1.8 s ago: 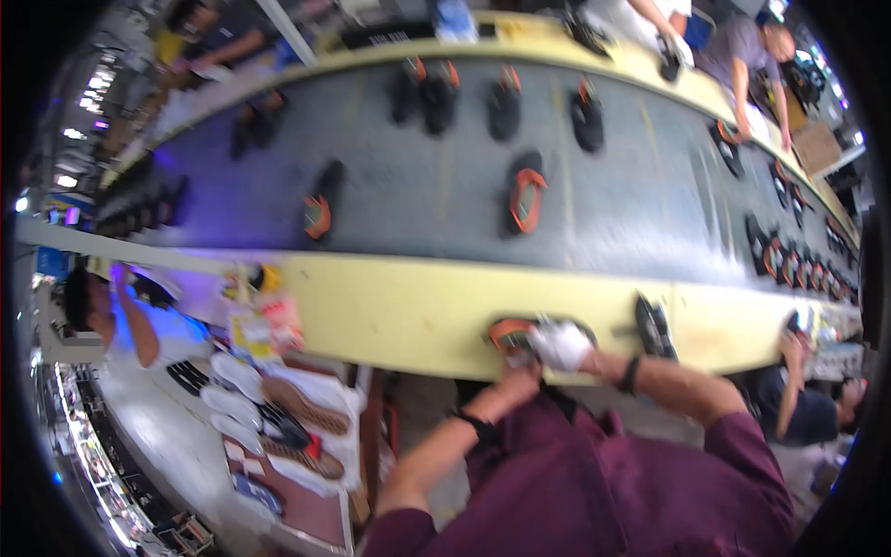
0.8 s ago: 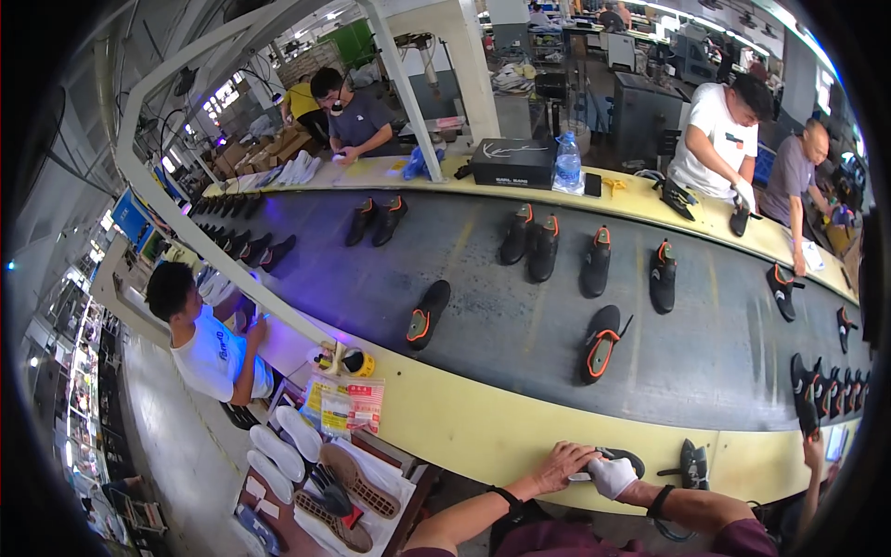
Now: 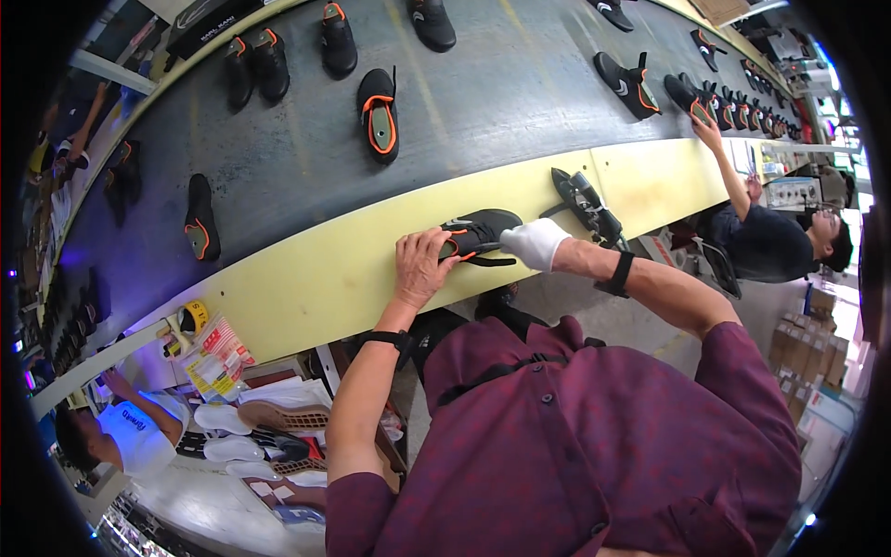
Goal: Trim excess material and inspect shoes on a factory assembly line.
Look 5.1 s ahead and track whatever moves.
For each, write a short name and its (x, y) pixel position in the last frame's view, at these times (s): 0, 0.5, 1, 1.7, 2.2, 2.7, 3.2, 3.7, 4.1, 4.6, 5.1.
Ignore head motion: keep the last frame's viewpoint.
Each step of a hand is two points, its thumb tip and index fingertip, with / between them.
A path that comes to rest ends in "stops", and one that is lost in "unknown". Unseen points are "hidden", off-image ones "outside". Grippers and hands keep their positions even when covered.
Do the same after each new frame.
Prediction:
black shoe with orange trim: (468, 235) (468, 235) (469, 234) (461, 244) (473, 239) (465, 245) (482, 262) (474, 271) (455, 270) (463, 272) (279, 180)
yellow-handled knife: (498, 246) (503, 252) (508, 258) (455, 212) (479, 199) (518, 210) (520, 212) stops
left hand: (457, 260)/(447, 231) (458, 261)/(450, 233) (457, 256)/(449, 226) (473, 258)/(452, 231) (466, 256)/(452, 218) (455, 271)/(437, 254) (457, 283)/(459, 277) (435, 249)/(490, 272) (423, 250)/(462, 252) (433, 253)/(466, 251) (251, 197)/(283, 181)
right hand: (513, 249)/(511, 245) (497, 261)/(497, 257) (504, 279)/(502, 252) (450, 232)/(464, 236) (473, 209)/(481, 207) (516, 221)/(525, 213) (491, 167)/(486, 181) (486, 187)/(477, 193) (477, 295)/(463, 237) (458, 255)/(448, 247) (467, 262)/(471, 261)

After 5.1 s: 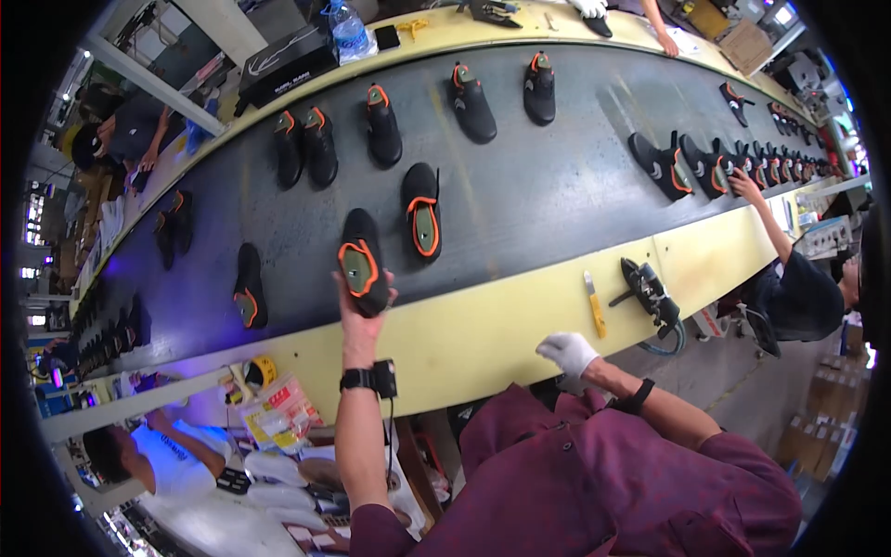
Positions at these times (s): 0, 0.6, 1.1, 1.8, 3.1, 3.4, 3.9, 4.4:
black shoe with orange trim: (362, 262) (338, 272) stops
black shoe with orange trim: (422, 212) (406, 216) (441, 240) (560, 342) (539, 341) (538, 342) (535, 337) (547, 336)
yellow-handled knife: (594, 305) (594, 305) (590, 295) (604, 300) hidden hidden hidden (554, 335)
left hand: (333, 275)/(366, 263) (419, 245)/(388, 244) (446, 253)/(428, 247) (539, 365)/(548, 331) (525, 337)/(526, 325) (529, 338)/(529, 329) (513, 327)/(514, 318) (520, 321)/(521, 320)
right hand: (540, 350)/(542, 348) (546, 344)/(547, 343) (581, 314)/(592, 299) (598, 302)/(597, 301) (542, 338)/(542, 333) (543, 340)/(542, 332) (556, 344)/(555, 337) (547, 338)/(547, 333)

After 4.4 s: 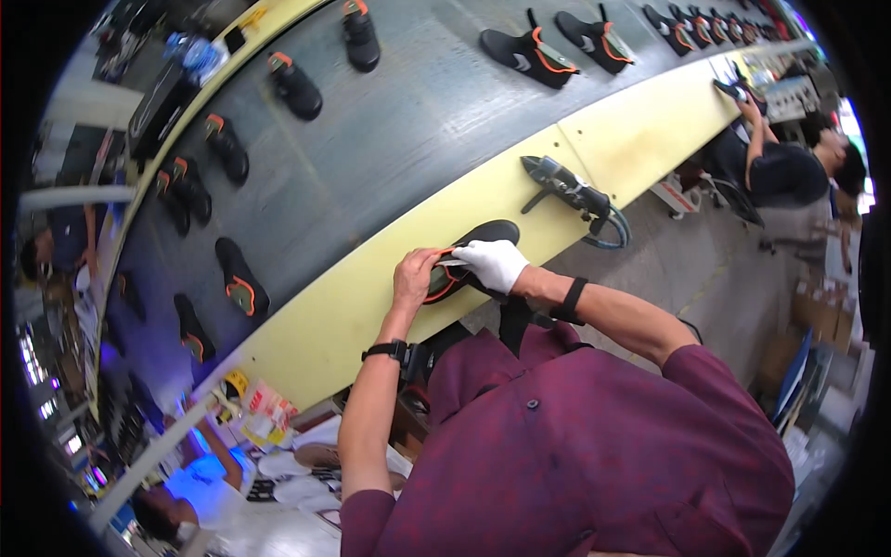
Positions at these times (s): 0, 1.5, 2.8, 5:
yellow-handled knife: (459, 262) (475, 280) hidden hidden
left hand: (433, 253)/(436, 251) (492, 289)/(487, 283) (462, 284)/(446, 260) (464, 279)/(448, 252)
right hand: (463, 265)/(463, 258) (476, 284)/(470, 277) (502, 292)/(500, 278) (499, 252)/(503, 247)

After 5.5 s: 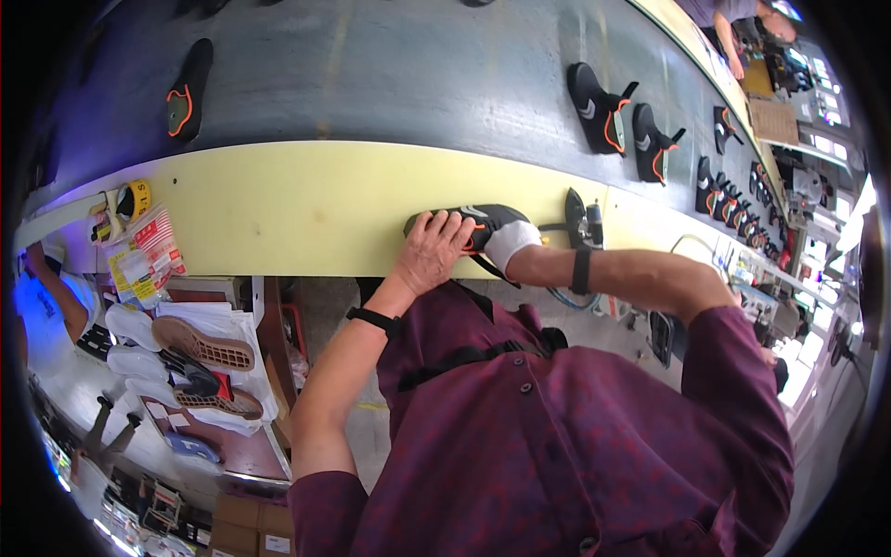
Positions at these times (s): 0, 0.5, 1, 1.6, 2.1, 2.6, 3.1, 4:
black shoe with orange trim: (473, 227) (476, 224) (481, 225) (472, 229) (462, 232) (485, 230) (492, 246) (496, 254)
yellow-handled knife: hidden hidden (506, 243) (479, 196) (453, 194) (539, 215) stops
left hand: (461, 248)/(469, 218) (461, 242)/(470, 212) (457, 246)/(469, 216) (471, 251)/(471, 221) (470, 252)/(464, 219) (453, 259)/(465, 210) (466, 278)/(451, 247) (485, 289)/(488, 252)
right hand: (505, 259)/(504, 255) (515, 256)/(514, 250) (489, 255)/(494, 248) (465, 205)/(469, 205) (454, 218)/(459, 222) (526, 222)/(533, 227) (539, 204)/(535, 191) (556, 154)/(522, 147)

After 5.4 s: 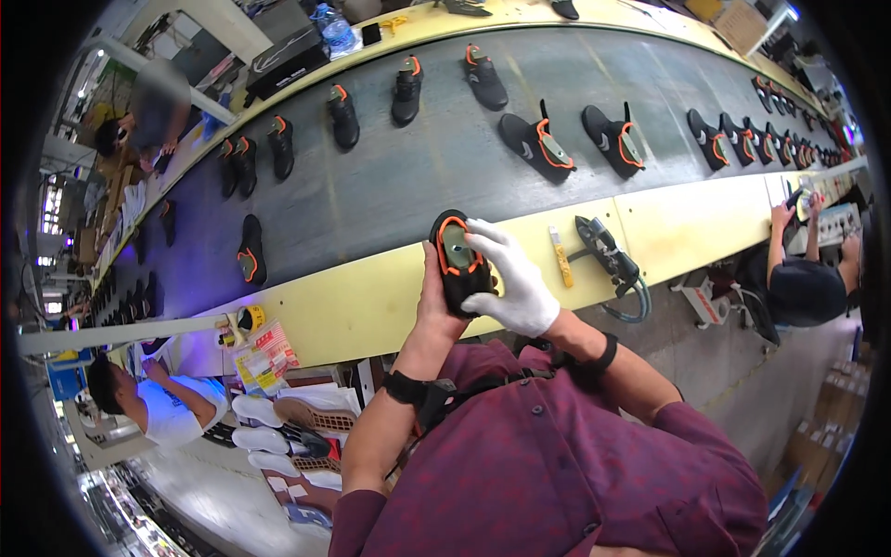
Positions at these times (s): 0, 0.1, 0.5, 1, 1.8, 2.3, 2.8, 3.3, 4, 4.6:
black shoe with orange trim: (461, 263) (463, 265) (468, 288) (415, 258) (461, 269) (440, 282) (351, 212) (353, 213) (325, 210) (325, 210)
black shoe with orange trim: (536, 146) (536, 146) (536, 146) (536, 146) (536, 146) (536, 146) (536, 146) (497, 137) (488, 248) (483, 265)
yellow-handled knife: (561, 258) (561, 258) (561, 258) (561, 258) (561, 258) (561, 258) (561, 258) (561, 258) (561, 258) (538, 242)
black heat tool with hose: (607, 253) (607, 253) (607, 253) (607, 253) (550, 249) (580, 234) (602, 240) stops
left hand: (422, 243)/(469, 236) (430, 245)/(472, 236) (437, 265)/(471, 263) (375, 230)/(414, 236) (454, 242)/(483, 253) (420, 256)/(453, 268) (323, 222)/(349, 226) (344, 224)/(315, 224) (492, 305)/(466, 266) (468, 301)/(461, 266)
right hand: (473, 293)/(471, 242) (464, 289)/(464, 243) (466, 274)/(471, 267) (531, 246)/(534, 244) (535, 275)/(550, 259) (555, 235)/(562, 236) (589, 214)/(595, 196) (525, 170)/(537, 160) (519, 290)/(522, 282) (541, 251)/(546, 246)

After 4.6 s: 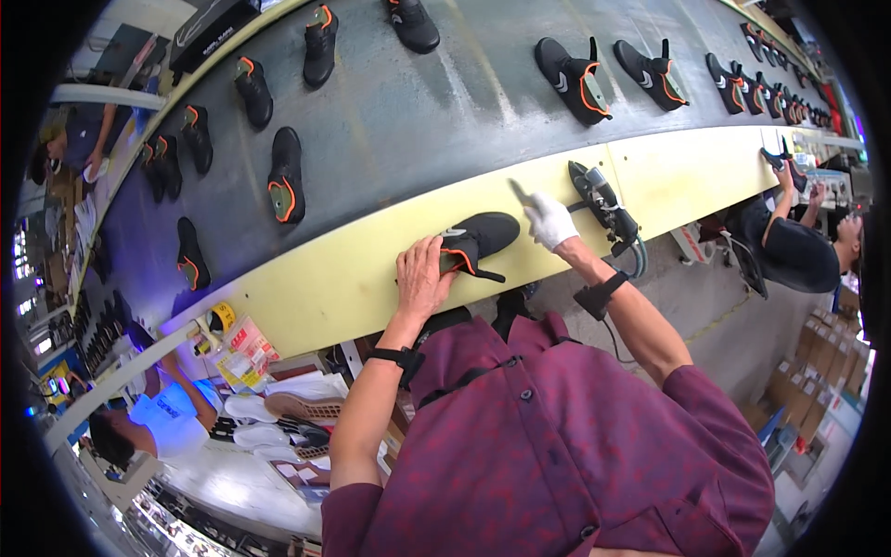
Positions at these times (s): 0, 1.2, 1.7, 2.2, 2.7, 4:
black shoe with orange trim: (468, 244) (466, 243) (467, 240) (451, 255) stops
yellow-handled knife: (526, 199) (488, 244) (467, 259) (461, 260) (455, 261) (449, 278)
left hand: (451, 272)/(439, 235) (439, 240)/(442, 237) (439, 237)/(438, 237) (463, 286)/(469, 297) (485, 280)/(480, 271) (461, 275)/(451, 245)
right hand: (529, 208)/(533, 201) (492, 252)/(487, 237) (478, 261)/(462, 245) (467, 263)/(456, 255) (472, 264)/(461, 251) (470, 265)/(467, 257)

